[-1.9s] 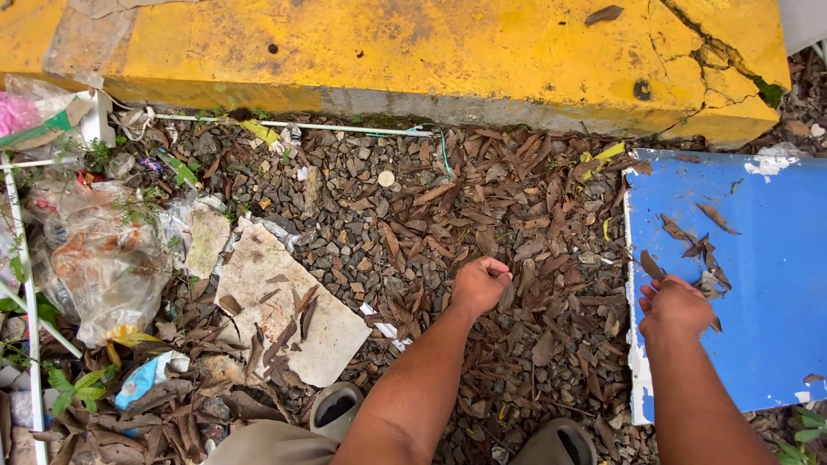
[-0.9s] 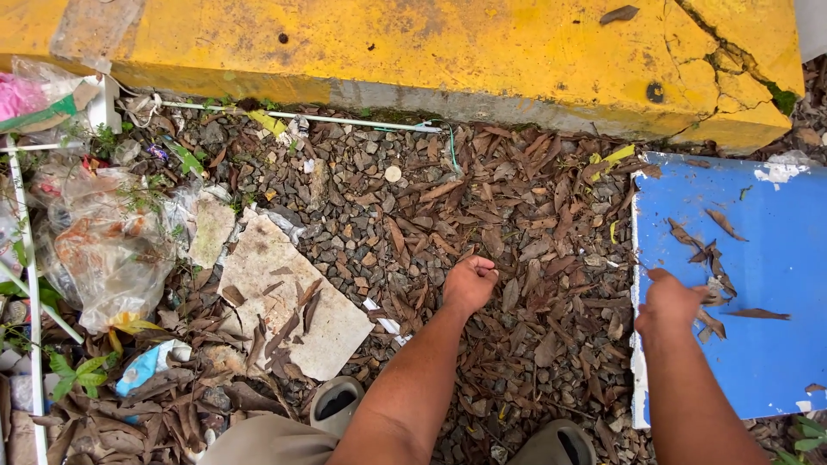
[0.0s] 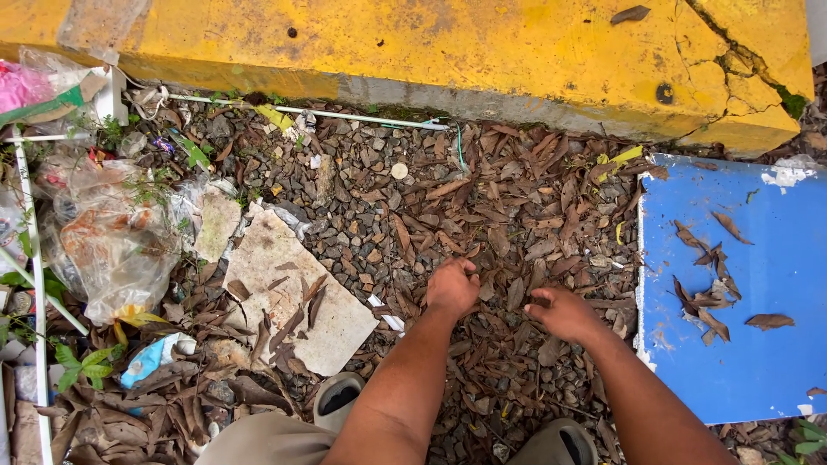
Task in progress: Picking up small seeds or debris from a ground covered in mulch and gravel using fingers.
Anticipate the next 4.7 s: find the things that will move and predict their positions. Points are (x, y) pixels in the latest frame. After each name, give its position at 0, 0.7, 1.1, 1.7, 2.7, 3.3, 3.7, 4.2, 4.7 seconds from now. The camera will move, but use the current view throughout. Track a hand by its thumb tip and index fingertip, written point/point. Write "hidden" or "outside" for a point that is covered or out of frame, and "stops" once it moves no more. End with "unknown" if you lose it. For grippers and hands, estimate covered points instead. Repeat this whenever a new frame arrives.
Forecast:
left hand: (476, 280)/(474, 276) (476, 294)/(471, 292) (476, 290)/(469, 282) (466, 278)/(462, 272) (466, 287)/(457, 263) (472, 294)/(467, 284) (478, 300)/(472, 277) (460, 270)/(460, 257) (435, 255)/(440, 243)
right hand: (527, 307)/(534, 295) (514, 323)/(524, 302) (515, 323)/(523, 302) (512, 320)/(524, 300) (509, 321)/(520, 293) (500, 323)/(507, 288) (499, 326)/(507, 296) (518, 296)/(522, 285) (517, 299)/(522, 290)

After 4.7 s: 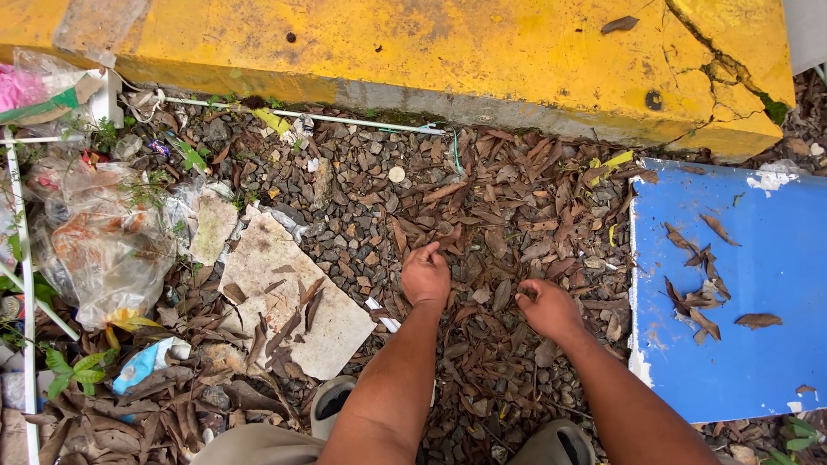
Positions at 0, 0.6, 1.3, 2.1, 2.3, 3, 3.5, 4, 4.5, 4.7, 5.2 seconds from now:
narrow reddish-brown dry leaf: hidden hidden (502, 303) (681, 310) (676, 296) (645, 303) stops
left hand: (434, 258)/(439, 247) (464, 279)/(474, 274) (488, 298)/(496, 292) (477, 286)/(484, 272) (472, 284)/(478, 269) (480, 290)/(472, 274) (456, 291)/(452, 280) (465, 293)/(462, 281) (455, 300)/(445, 298) (467, 299)/(452, 300) (473, 307)/(459, 300)
right hand: (516, 302)/(520, 293) (520, 298)/(527, 283) (507, 309)/(505, 307) (687, 307)/(692, 305) (682, 315)/(680, 315) (501, 313)/(502, 315) (476, 325)/(485, 308) (479, 324)/(488, 302) (479, 328)/(483, 302) (483, 336)/(483, 310) (486, 342)/(491, 316)

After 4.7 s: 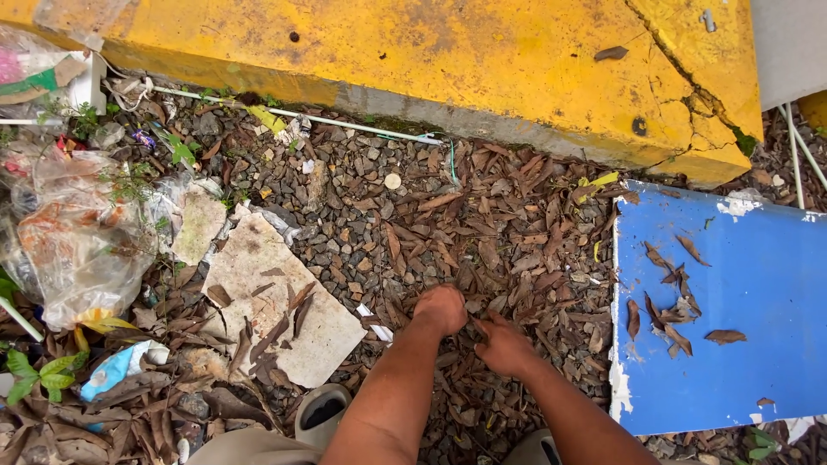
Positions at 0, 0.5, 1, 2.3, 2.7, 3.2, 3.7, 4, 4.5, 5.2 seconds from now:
left hand: (458, 309)/(443, 309) (463, 317)/(448, 309) (459, 322)/(443, 311) (476, 302)/(476, 293) (476, 312)/(474, 293) (477, 322)/(480, 290) (476, 318)/(476, 307) (476, 321)/(477, 308) (478, 299)/(480, 289) (492, 304)/(497, 300)
right hand: (476, 346)/(476, 320) (479, 353)/(483, 327) (479, 349)/(485, 333) (490, 316)/(485, 300) (489, 317)/(488, 294) (488, 318)/(487, 296) (489, 318)/(490, 297) (496, 316)/(501, 291) (501, 313)/(508, 292) (509, 308)/(508, 299)

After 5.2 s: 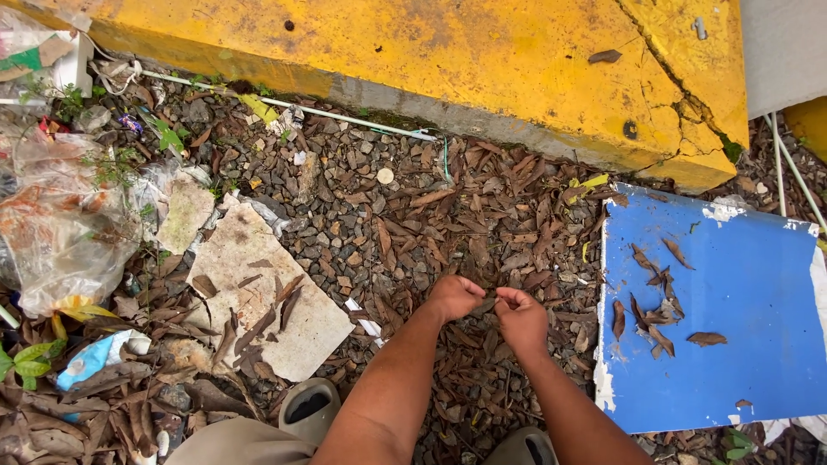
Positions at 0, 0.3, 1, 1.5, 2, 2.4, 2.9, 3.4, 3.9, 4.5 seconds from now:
brown dry leaf: hidden hidden hidden hidden hidden hidden hidden (478, 253) (498, 294) (522, 276)
left hand: (481, 301)/(486, 297) (487, 322)/(486, 309) (497, 297)/(492, 288) (504, 294)/(497, 275) (476, 285)/(475, 288) (477, 288)/(474, 287) (461, 283)/(457, 282) (444, 275)/(440, 274) (453, 275)/(451, 274) (477, 289)/(479, 289)
right hand: (498, 305)/(497, 296) (498, 304)/(495, 293) (497, 309)/(491, 306) (500, 302)/(497, 302) (621, 283)/(618, 284) (726, 305)/(736, 303) (491, 283)/(490, 279) (468, 273)/(473, 269) (500, 275)/(499, 271) (532, 282)/(531, 274)

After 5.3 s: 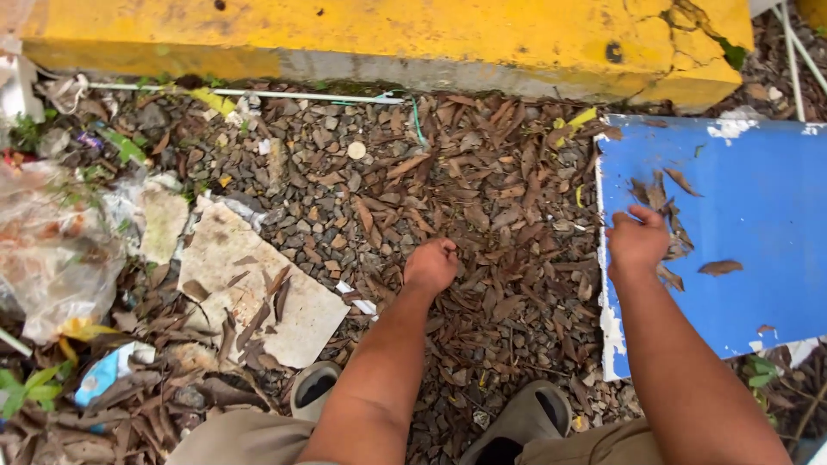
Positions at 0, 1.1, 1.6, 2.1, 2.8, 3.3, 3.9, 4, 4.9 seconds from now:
bunch of dry brown leaves: (407, 213) (407, 194) (419, 189) (410, 175) (405, 218) (405, 190) stops
small tan dry leaf: hidden hidden hidden hidden hidden hidden (469, 251) (473, 251) (495, 260)
left hand: (449, 255)/(453, 250) (370, 242)/(345, 222) (367, 265)/(351, 239) (374, 268)/(351, 235) (380, 256)/(374, 223) (455, 250)/(456, 253) (467, 248)/(468, 244) (479, 251)/(477, 245) (447, 256)/(443, 246)
right hand: (616, 218)/(629, 212) (380, 239)/(388, 212) (536, 151)/(571, 142) (368, 219)/(358, 197) (408, 274)/(407, 251) (452, 295)/(459, 271) (469, 265)/(474, 254) (473, 266)/(474, 257) (500, 274)/(501, 274)

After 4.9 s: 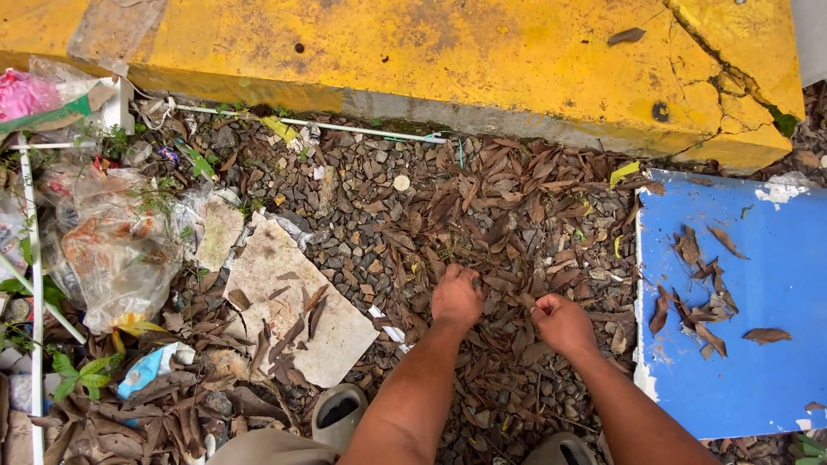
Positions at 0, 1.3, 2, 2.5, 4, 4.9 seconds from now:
small tan dry leaf: (527, 302) (526, 301) (526, 301) (530, 298) (656, 284) (704, 266)
left hand: (479, 293)/(476, 283) (462, 268)/(458, 267) (475, 273)/(472, 271) stops
right hand: (532, 317)/(533, 316) (532, 316)/(532, 317) (532, 315)/(532, 315) (539, 313)/(536, 314) (655, 292)/(648, 298) (549, 297)/(546, 294)

